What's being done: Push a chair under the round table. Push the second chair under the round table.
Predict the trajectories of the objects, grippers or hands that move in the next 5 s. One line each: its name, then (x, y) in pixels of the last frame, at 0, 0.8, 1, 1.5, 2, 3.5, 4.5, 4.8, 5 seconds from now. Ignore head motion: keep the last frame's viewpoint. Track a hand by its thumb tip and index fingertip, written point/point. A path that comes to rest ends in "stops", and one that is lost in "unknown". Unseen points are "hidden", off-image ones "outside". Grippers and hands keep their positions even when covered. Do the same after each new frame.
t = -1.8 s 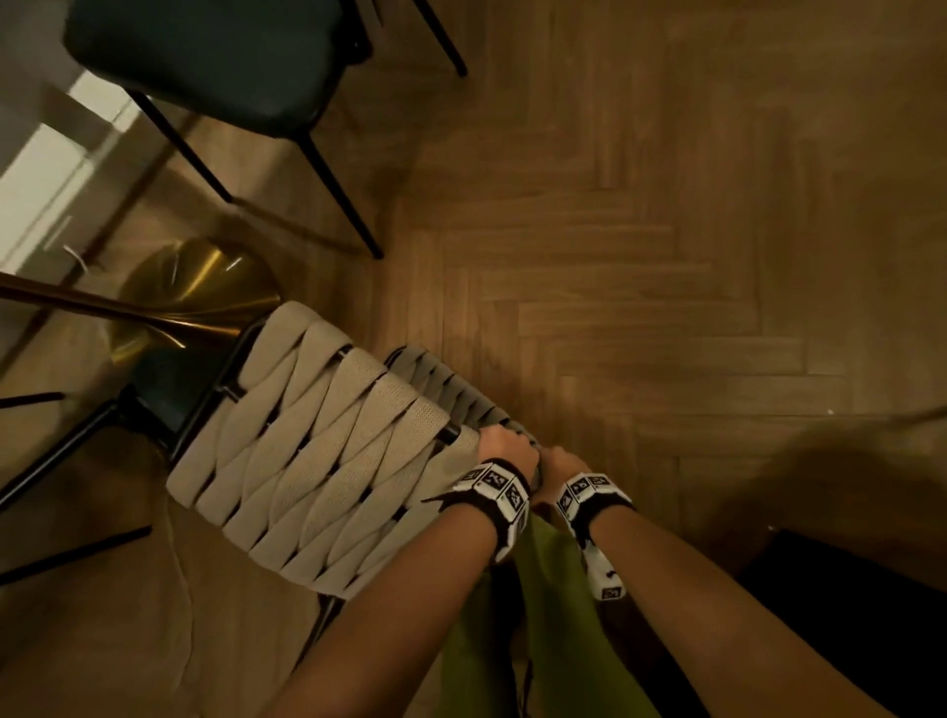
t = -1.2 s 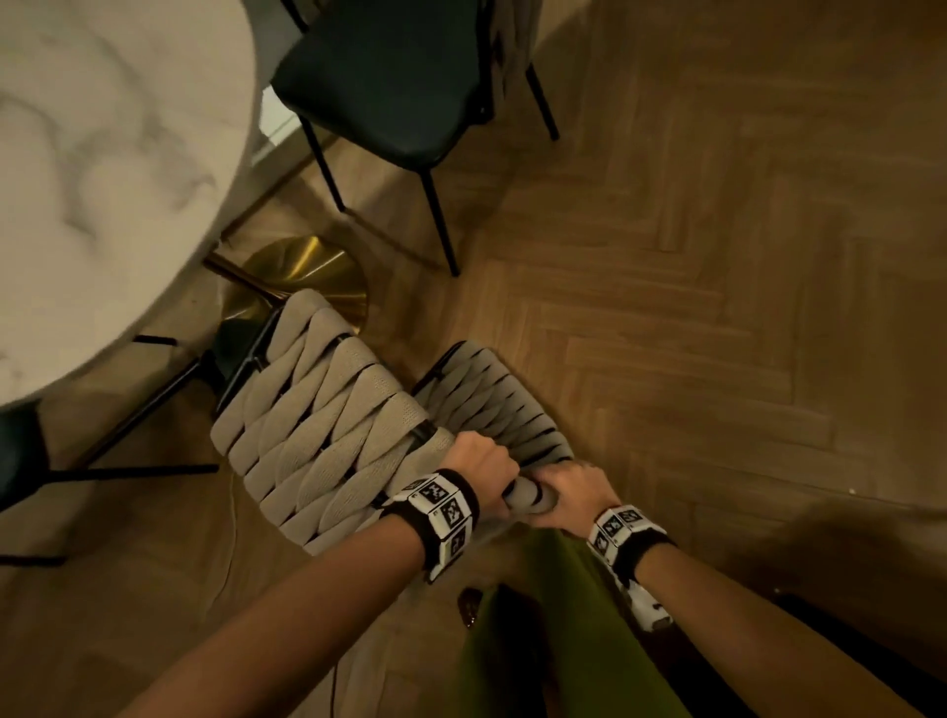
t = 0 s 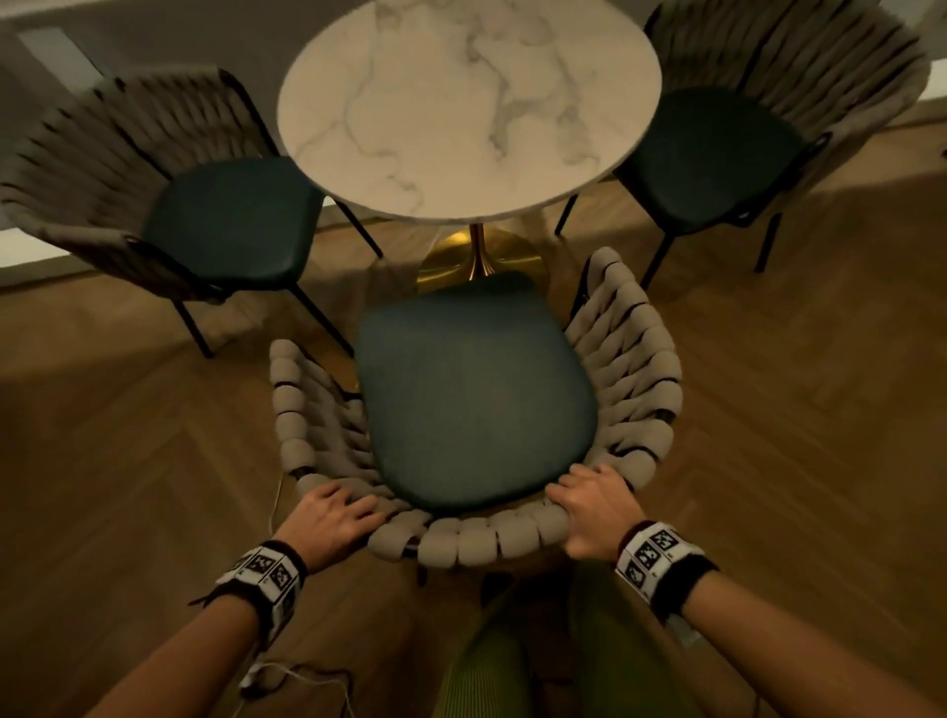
woven chair with green seat: (476, 415) (498, 410) (499, 411) (498, 380) (497, 351) (512, 334) stops
woven chair with green seat: (200, 215) (200, 215) (200, 215) (200, 215) (200, 215) (200, 215) (167, 184) (167, 165) (162, 155)
left hand: (369, 528)/(377, 516) (384, 529)/(402, 496) (411, 534)/(423, 524) (413, 467)/(422, 464) (417, 410)/(424, 411) (109, 321)/(117, 290) (95, 240)/(110, 229) (118, 223)/(139, 219) (128, 223)/(147, 219)
right hand: (578, 556)/(569, 523) (548, 564)/(542, 509) (586, 539)/(573, 518) (580, 472)/(563, 465) (577, 408)/(569, 411) (149, 311)/(139, 293) (143, 244)/(132, 237) (175, 230)/(166, 223) (181, 222)/(172, 218)

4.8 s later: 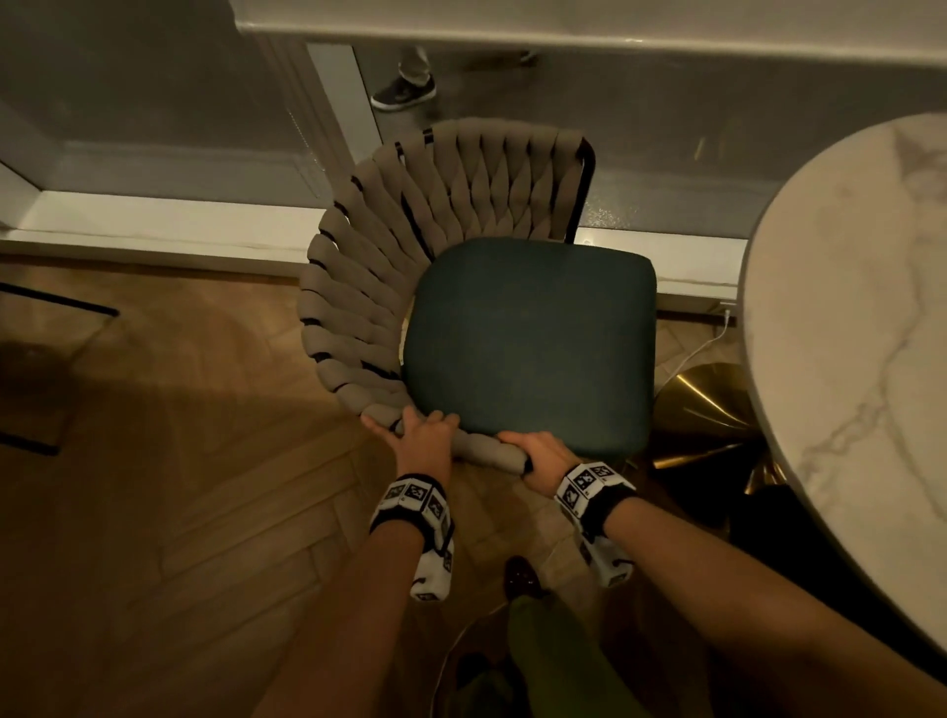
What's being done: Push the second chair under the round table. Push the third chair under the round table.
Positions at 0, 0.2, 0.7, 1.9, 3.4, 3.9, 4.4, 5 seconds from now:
woven chair with green seat: (496, 326) (502, 322) (513, 353) (685, 496) stops
left hand: (434, 441)/(454, 424) (448, 443)/(466, 427) (446, 492)/(465, 458) unknown
right hand: (515, 472)/(492, 441) (529, 465)/(505, 439) (540, 525)/(516, 486) unknown

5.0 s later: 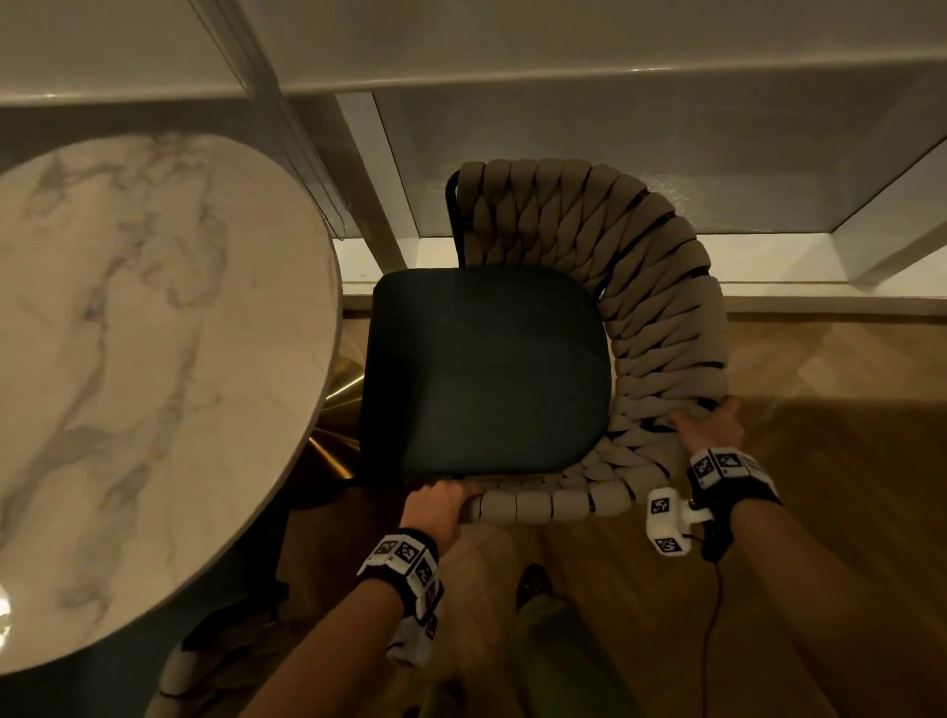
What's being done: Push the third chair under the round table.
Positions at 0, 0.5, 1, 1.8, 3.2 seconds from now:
woven chair with green seat: (126, 666) (126, 666) (126, 666) (126, 666) (120, 704)
left hand: (463, 513)/(486, 481) (450, 528)/(478, 501) (401, 572)/(418, 518) outside outside
right hand: (669, 416)/(715, 407) (666, 439)/(713, 433) (654, 487)/(708, 472) outside outside

